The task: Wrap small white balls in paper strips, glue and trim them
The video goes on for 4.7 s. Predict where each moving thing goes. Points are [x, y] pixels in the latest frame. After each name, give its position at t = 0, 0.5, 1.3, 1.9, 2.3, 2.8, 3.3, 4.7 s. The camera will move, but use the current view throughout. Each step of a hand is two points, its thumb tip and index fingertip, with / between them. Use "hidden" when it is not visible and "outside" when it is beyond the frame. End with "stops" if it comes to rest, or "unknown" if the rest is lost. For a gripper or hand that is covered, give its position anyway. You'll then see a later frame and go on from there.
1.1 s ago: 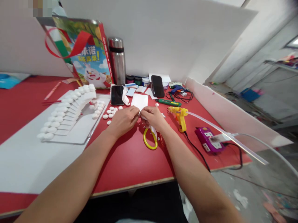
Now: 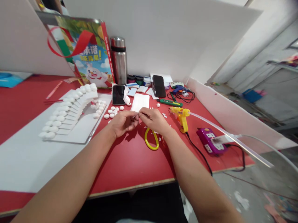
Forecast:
white paper strip wound on a small ball: [138, 115] [148, 120] [150, 124] [151, 125] [150, 126] [150, 126] [146, 124] [148, 121]
left hand: [138, 113]/[137, 119] [139, 110]/[134, 117] [138, 110]/[137, 116] [138, 112]/[136, 116] [135, 115]/[138, 117] [139, 113]/[143, 114] [140, 112]/[140, 115] [137, 109]/[140, 110]
right hand: [140, 115]/[141, 120] [142, 105]/[141, 112] [139, 109]/[142, 111] [140, 111]/[142, 113] [142, 112]/[143, 113] [140, 112]/[142, 114] [139, 113]/[142, 114] [142, 105]/[138, 112]

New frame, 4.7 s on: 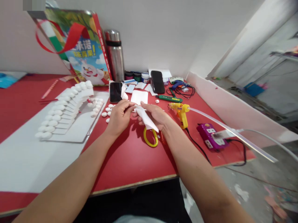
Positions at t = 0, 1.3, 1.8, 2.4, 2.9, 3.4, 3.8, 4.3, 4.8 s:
white paper strip wound on a small ball: [146, 118] [149, 123] [147, 125] [150, 125] [148, 123] [147, 125] [148, 123] [147, 122] [149, 117]
left hand: [134, 106]/[137, 107] [137, 106]/[137, 108] [137, 108]/[139, 111] [140, 108]/[142, 109] [135, 105]/[136, 106] [138, 109]/[141, 108] stops
right hand: [139, 101]/[136, 109] [137, 108]/[140, 109] [138, 108]/[140, 110] [139, 108]/[140, 109] [136, 106]/[140, 109] [139, 106]/[140, 112] [139, 106]/[139, 110] [138, 107]/[139, 111] [145, 96]/[139, 104]

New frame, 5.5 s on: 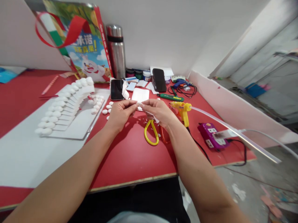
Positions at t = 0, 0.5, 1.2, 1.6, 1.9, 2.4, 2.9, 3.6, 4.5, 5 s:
white paper strip wound on a small ball: [147, 110] [141, 105] [141, 104] [144, 105] [140, 105] [142, 101] [139, 102] [148, 112] [142, 104] [148, 110]
left hand: [141, 105]/[140, 103] [138, 104]/[142, 103] [140, 105]/[143, 105] [137, 104]/[140, 104] [139, 104]/[141, 104] [140, 103]/[145, 100] [139, 103]/[142, 103] stops
right hand: [137, 104]/[141, 107] [138, 104]/[141, 108] [139, 104]/[141, 109] [137, 103]/[142, 106] [138, 103]/[141, 109] [140, 101]/[142, 105] [137, 102]/[140, 107] [138, 102]/[138, 102] [139, 102]/[141, 106] [147, 97]/[139, 105]

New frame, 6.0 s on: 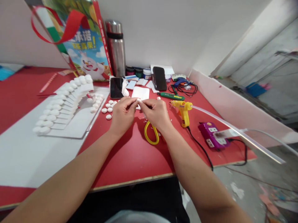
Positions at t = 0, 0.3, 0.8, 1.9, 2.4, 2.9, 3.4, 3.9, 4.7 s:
white paper strip wound on a small ball: [139, 100] [141, 100] [139, 100] [138, 100] [140, 101] [144, 108] [142, 105] [139, 99] [147, 107]
right hand: [138, 101]/[140, 112] [140, 100]/[140, 110] [138, 101]/[136, 108] [139, 101]/[136, 106] [140, 101]/[138, 106] [144, 95]/[139, 106] [139, 100]/[139, 105] [140, 101]/[138, 110] [148, 98]/[138, 103]

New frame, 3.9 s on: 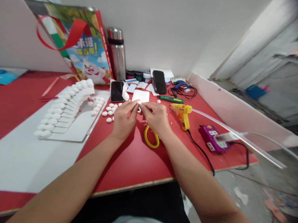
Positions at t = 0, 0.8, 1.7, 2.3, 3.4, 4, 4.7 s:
white paper strip wound on a small ball: [139, 103] [147, 110] [140, 105] [141, 105] [142, 106] [139, 107] [143, 106]
right hand: [140, 104]/[138, 113] [147, 102]/[138, 107] [137, 106]/[140, 109] [141, 105]/[141, 110] [139, 109]/[138, 109] [143, 108]/[143, 108] [138, 106]/[143, 108]

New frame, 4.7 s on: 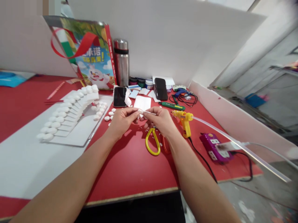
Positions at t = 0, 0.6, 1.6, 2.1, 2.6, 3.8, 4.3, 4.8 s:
left hand: [143, 112]/[144, 112] [141, 110]/[141, 111] [142, 111]/[144, 110] [142, 113]/[145, 110] [144, 112]/[146, 110] [143, 111]/[144, 109] [141, 112]/[138, 115] [138, 116]/[138, 116]
right hand: [140, 113]/[145, 114] [145, 111]/[143, 113] [142, 112]/[143, 116] [143, 111]/[144, 114] [142, 111]/[144, 114] [150, 102]/[146, 110] [144, 113]/[144, 113] [146, 111]/[145, 112]

